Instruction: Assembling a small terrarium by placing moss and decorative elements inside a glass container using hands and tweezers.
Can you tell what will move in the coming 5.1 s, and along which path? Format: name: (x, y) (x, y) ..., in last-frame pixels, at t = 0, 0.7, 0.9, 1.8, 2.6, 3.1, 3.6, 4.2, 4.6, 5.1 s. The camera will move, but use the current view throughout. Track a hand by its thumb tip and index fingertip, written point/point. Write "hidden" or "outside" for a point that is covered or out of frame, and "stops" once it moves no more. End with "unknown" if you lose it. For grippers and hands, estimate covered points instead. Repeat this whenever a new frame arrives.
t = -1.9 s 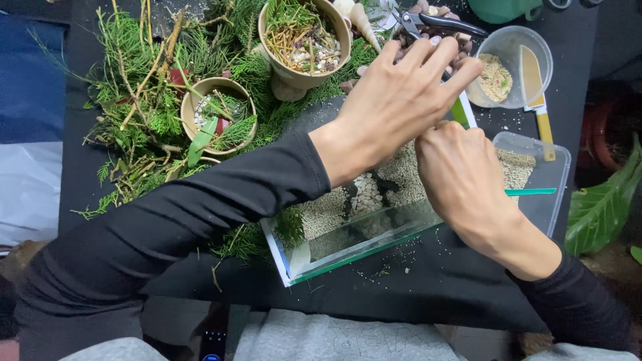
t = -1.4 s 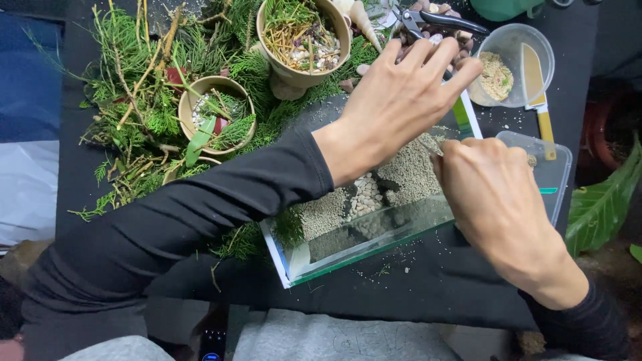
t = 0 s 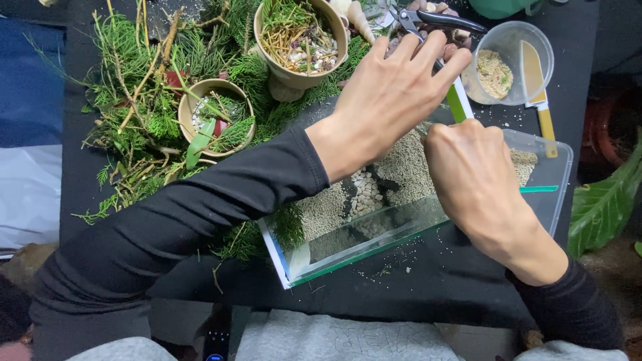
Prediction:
metal tweezers: (421, 133) hidden hidden hidden (428, 158) (425, 141) (421, 140) (445, 160) (442, 158) (432, 133)
left hand: (420, 73)/(452, 51) (419, 74)/(459, 47) (420, 73)/(461, 47) (422, 74)/(459, 47) (425, 70)/(457, 51) (421, 74)/(458, 52) (429, 72)/(457, 56) (414, 86)/(457, 51) (409, 92)/(459, 46) (421, 77)/(460, 46)
right hand: (459, 153)/(452, 166) (457, 150)/(448, 165) (457, 153)/(445, 164) (432, 138)/(428, 157) (460, 156)/(467, 184) (479, 169)/(457, 175) (469, 158)/(450, 165) (469, 181)/(460, 170) (462, 176)/(454, 159) (454, 145)/(461, 171)

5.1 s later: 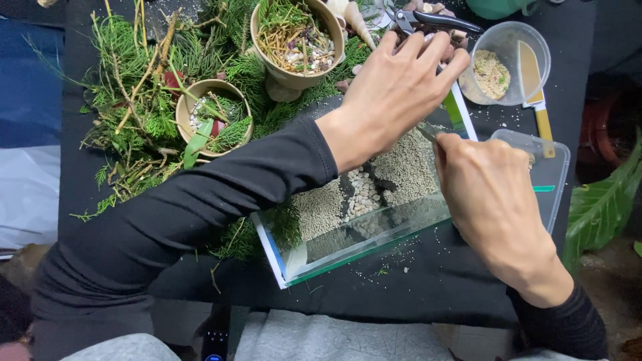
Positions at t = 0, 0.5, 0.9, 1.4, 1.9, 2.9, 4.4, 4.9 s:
metal tweezers: (428, 134) (426, 132) (433, 149) (466, 154) (490, 161) (535, 146) hidden hidden
left hand: (416, 79)/(455, 48) (423, 74)/(456, 48) (415, 79)/(457, 46) (424, 112)/(456, 32) (402, 89)/(386, 29) (147, 131)/(116, 114) (378, 65)/(372, 44) (373, 65)/(368, 68)
right hand: (449, 146)/(457, 172) (445, 141)/(452, 165) (446, 164)/(457, 176) (484, 174)/(485, 150) (505, 172)/(509, 158) (524, 163)/(546, 136) (378, 93)/(392, 56) (398, 75)/(406, 74)

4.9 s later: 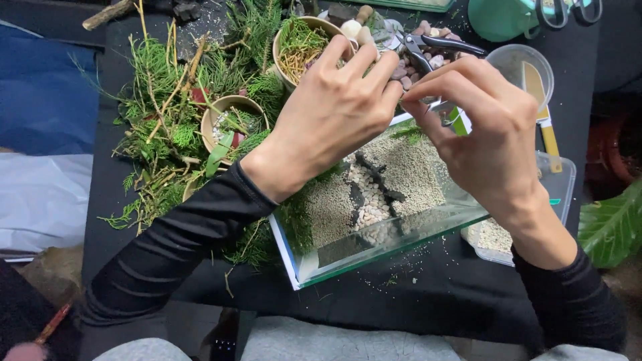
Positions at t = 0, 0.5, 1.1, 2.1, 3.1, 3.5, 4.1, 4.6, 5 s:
metal tweezers: hidden (454, 124) (514, 124) (461, 148) (466, 139) (492, 142) (493, 185) stops
green conifer sprig: hidden (412, 132) (421, 121) (435, 130) (459, 163) (455, 154) (453, 153) (456, 149) (458, 150)
left hand: (383, 85)/(378, 87) (401, 97)/(390, 100) (415, 108)/(370, 67) (411, 121)/(403, 120) (434, 167)/(396, 132) (407, 128)/(398, 124) (406, 125)/(394, 124) (403, 123)/(391, 121) (408, 125)/(393, 119)
right hand: (405, 94)/(412, 94) (420, 120)/(428, 117) (450, 126)/(450, 123) (442, 152)/(452, 139) (419, 165)/(430, 148) (484, 154)/(475, 95) (455, 178)/(475, 179) (461, 177)/(481, 174) (472, 181)/(473, 149)

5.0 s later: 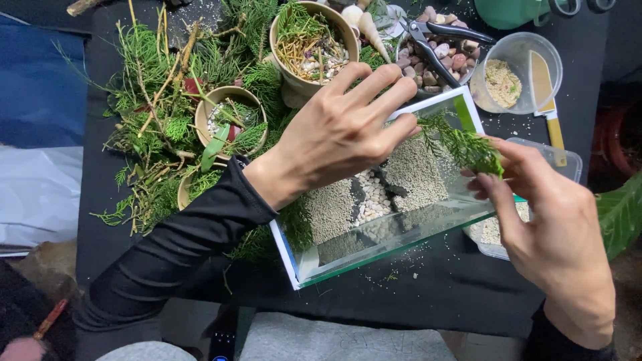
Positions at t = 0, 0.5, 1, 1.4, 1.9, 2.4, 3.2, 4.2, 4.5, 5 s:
metal tweezers: (502, 178) (504, 184) (493, 187) (490, 186) (500, 196) (505, 200) hidden hidden hidden hidden
green conifer sprig: (465, 146) (462, 147) (457, 151) (456, 150) (472, 161) (483, 167) (442, 152) (433, 143) (433, 138) (431, 134)
left hand: (413, 120)/(397, 113) (409, 115)/(393, 115) (404, 113)/(393, 120) (404, 115)/(392, 121) (423, 142)/(391, 121) (400, 140)/(395, 141) (375, 116)/(370, 126) (382, 119)/(379, 122) (392, 122)/(384, 119) (380, 115)/(375, 122)
right hand: (479, 178)/(480, 145) (469, 173)/(479, 161) (449, 170)/(469, 166) (446, 172)/(474, 182) (464, 169)/(475, 178) (487, 187)/(507, 208) (474, 176)/(466, 181) (466, 162)/(457, 170) (467, 160)/(455, 162) (460, 156)/(450, 158)

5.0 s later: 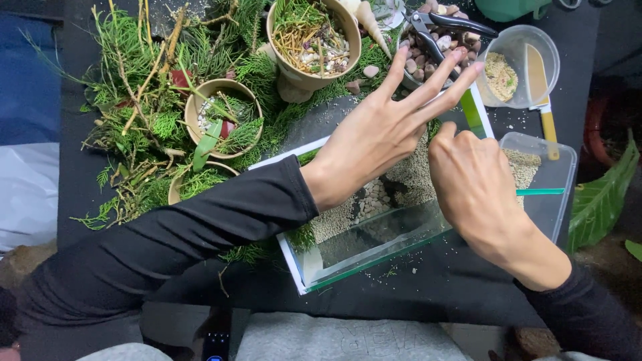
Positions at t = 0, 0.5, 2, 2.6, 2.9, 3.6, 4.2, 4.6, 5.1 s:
metal tweezers: hidden hidden hidden (449, 160) (432, 153) (438, 152) (444, 150) (435, 146) hidden
green conifer sprig: (433, 128) (429, 129) hidden hidden (425, 138) (448, 135) (448, 134) (444, 132) (442, 131)
left hand: (385, 110)/(378, 116) (393, 114)/(416, 92) (396, 119)/(396, 108) (380, 110)/(375, 119) (385, 112)/(379, 116) (395, 103)/(383, 128) (409, 93)/(453, 81) (422, 99)/(477, 81) (416, 100)/(445, 85)
right hand: (463, 150)/(453, 153) (456, 145)/(450, 149) (464, 146)/(457, 157) (471, 171)/(476, 175) (473, 166)/(472, 191) (477, 154)/(496, 178) (490, 167)/(481, 182) (476, 159)/(468, 173) (470, 157)/(467, 166)

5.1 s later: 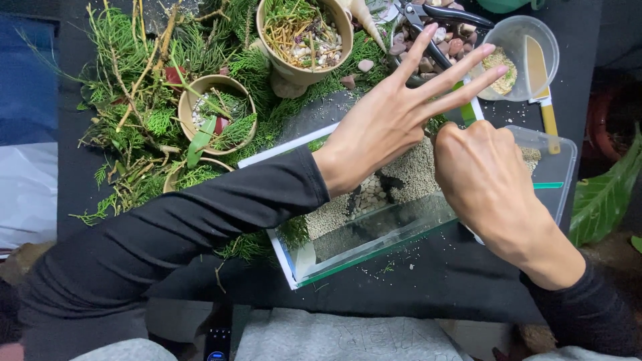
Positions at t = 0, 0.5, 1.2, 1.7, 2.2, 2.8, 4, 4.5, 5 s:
metal tweezers: hidden hidden (449, 147) (434, 147) (432, 142) (434, 143) (475, 161) (536, 168) (507, 172)
left hand: (407, 93)/(438, 77) (399, 90)/(415, 82) (396, 89)/(388, 105) (388, 91)/(381, 109) (393, 90)/(403, 91) (388, 97)/(378, 119) (383, 122)/(377, 138) (294, 100)/(281, 61) (132, 144)/(123, 119)
right hand: (464, 150)/(461, 160) (465, 149)/(464, 161) (458, 147)/(481, 171) (459, 157)/(472, 178) (458, 150)/(469, 176) (462, 152)/(473, 181) (501, 173)/(500, 170) (560, 178)/(551, 167) (512, 188)/(514, 178)

